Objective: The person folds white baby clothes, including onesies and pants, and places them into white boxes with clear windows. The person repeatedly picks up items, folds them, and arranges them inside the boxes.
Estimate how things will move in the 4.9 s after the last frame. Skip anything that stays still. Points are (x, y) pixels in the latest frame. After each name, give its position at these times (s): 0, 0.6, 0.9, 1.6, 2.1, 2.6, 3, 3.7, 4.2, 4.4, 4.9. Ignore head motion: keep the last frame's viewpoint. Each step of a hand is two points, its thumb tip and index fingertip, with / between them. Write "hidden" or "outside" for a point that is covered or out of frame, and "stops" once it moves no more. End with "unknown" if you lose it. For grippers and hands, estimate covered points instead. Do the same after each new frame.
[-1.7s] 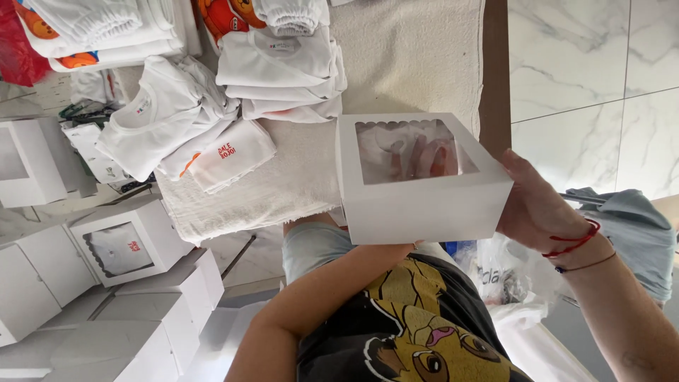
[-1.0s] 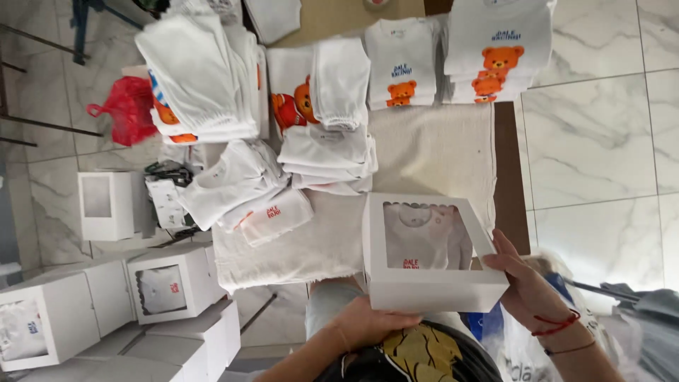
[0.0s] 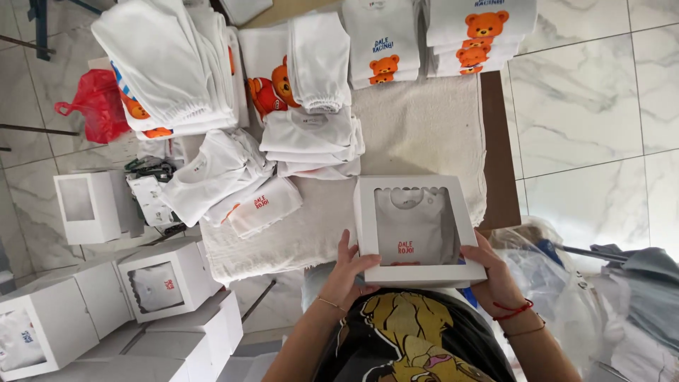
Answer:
white window box with red-lettered onesie: (416, 230) (412, 226) (413, 223) (409, 217) (387, 224) (132, 313) (126, 301) stops
left hand: (378, 255)/(347, 230) (369, 250)/(346, 228) (367, 250)/(353, 228) (371, 242)/(353, 212) (344, 272)/(339, 230) (154, 350)/(144, 336) (168, 319)/(168, 325) outside outside outside outside
right hand: (462, 246)/(452, 229) (468, 238)/(467, 222) (459, 247)/(470, 219) (449, 229)/(444, 214) (426, 255)/(423, 245) (138, 309)/(150, 274) (112, 293)/(118, 272) (75, 354)/(86, 341) outside outside outside

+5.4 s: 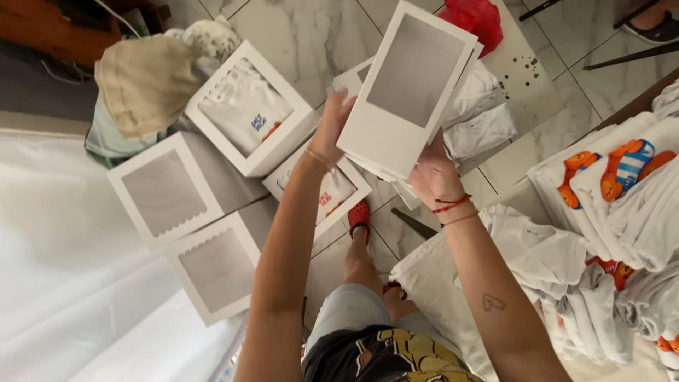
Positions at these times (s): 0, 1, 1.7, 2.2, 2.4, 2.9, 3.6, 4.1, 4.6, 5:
stacked narrow white window boxes: (408, 92) (382, 50) (398, 53) (384, 65) stops
square white box with scalloped window: (217, 267) (217, 267) (217, 267) (217, 267) (219, 261) (404, 323) outside outside outside outside
left hand: (360, 91)/(383, 94) outside/(365, 24) (372, 78)/(357, 42) (256, 219)/(243, 199) (182, 297)/(179, 299) outside outside outside outside outside
right hand: (416, 147)/(412, 113) (388, 118)/(423, 100) (378, 122)/(387, 100) (348, 174)/(349, 160) (270, 251)/(279, 241) (458, 352)/(436, 348) outside outside outside outside

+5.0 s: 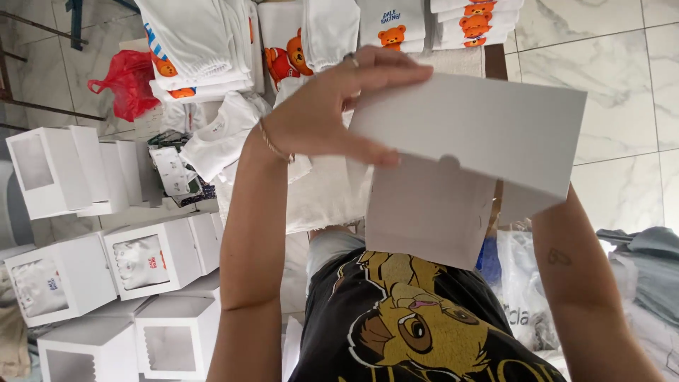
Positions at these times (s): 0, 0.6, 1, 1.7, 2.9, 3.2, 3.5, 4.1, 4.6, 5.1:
square white box with scalloped window: (451, 175) (418, 168) (423, 162) (392, 131) (357, 99) (357, 99) (357, 99) (357, 99) (357, 99) (395, 128)
stack of folded white pants: (196, 37) (196, 37) (196, 37) (196, 37) (185, 15) (237, 69) (272, 35) (274, 55) stops
folded white cloth with striped-shirt bear print: (163, 64) (163, 64) (163, 64) (163, 64) (163, 64) (163, 64) (183, 31) outside (357, 116) (396, 174)
left hand: (394, 156)/(423, 74) (338, 127)/(361, 118) (393, 85)/(391, 121) (315, 93)/(337, 111) (179, 14)/(176, 13) (216, 49)/(223, 45) (198, 84)/(189, 42) (119, 35)/outside (233, 163)/(235, 137) (341, 195)/(338, 156)
right hand: (468, 172)/(447, 172) (441, 144)/(424, 139) (463, 133)/(447, 143) (436, 110)/(443, 108) (311, 87)/(322, 52) (215, 52)/(242, 41) (270, 27)/(286, 15) (227, 18)/(242, 3) (354, 181)/(331, 137) (410, 180)/(412, 156)

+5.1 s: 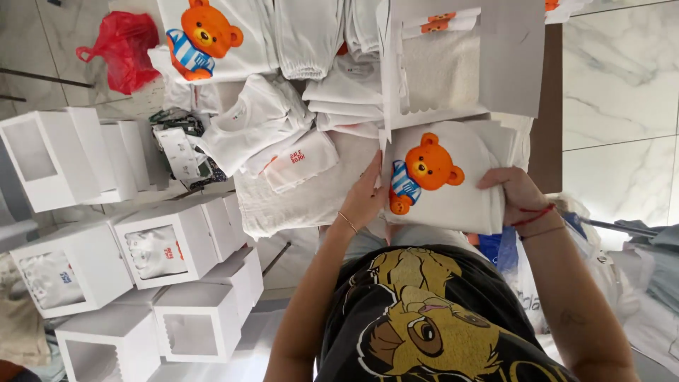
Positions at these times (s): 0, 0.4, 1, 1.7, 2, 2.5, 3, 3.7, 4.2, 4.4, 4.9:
folded white cloth with striped-shirt bear print: (446, 175) (432, 172) (435, 165) (435, 161) (426, 181) stops
white baby pants: hidden hidden hidden hidden (308, 8) outside (460, 118) (508, 216) (660, 210) (606, 222) (649, 155)
left hand: (381, 194)/(378, 150) (385, 191)/(379, 151) (422, 211)/(436, 179) (428, 199)/(424, 146) (373, 129)/(372, 130) outside (418, 133)/(443, 93) (421, 196)/(418, 203) (535, 234)/(500, 150) (561, 230)/(539, 129) (483, 185)/(475, 159)
right hand: (466, 186)/(464, 155) (455, 184)/(453, 149) (447, 202)/(455, 149) (445, 208)/(444, 140) (451, 197)/(449, 164) (459, 187)/(454, 160) (438, 164)/(466, 87) (518, 188)/(527, 198) (525, 251)/(585, 172) (580, 155)/(607, 139) (612, 142)/outside

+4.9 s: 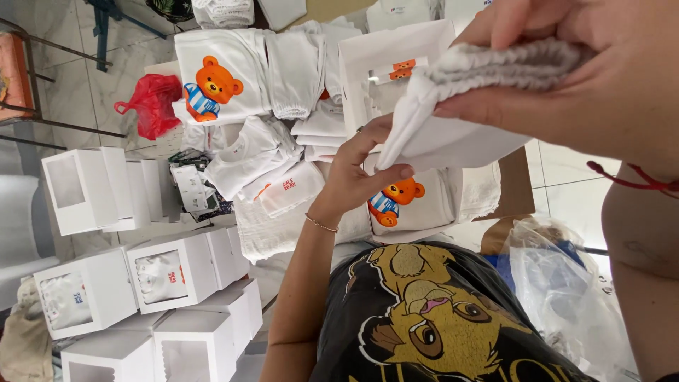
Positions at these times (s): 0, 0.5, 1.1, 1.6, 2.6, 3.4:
white baby pants: (467, 111) (495, 114) (373, 156) (408, 190) (399, 165) (351, 175)
left hand: (411, 169)/(401, 148) (398, 165)/(392, 150) (356, 150)/(369, 146) (371, 171)/(380, 166) (377, 183)/(377, 156) (259, 175)/(243, 146)
right hand: (449, 107)/(501, 55) (564, 89)/(581, 29) (426, 230)/(424, 191) (409, 204)/(411, 184) (386, 211)/(389, 165) (283, 198)/(280, 196)

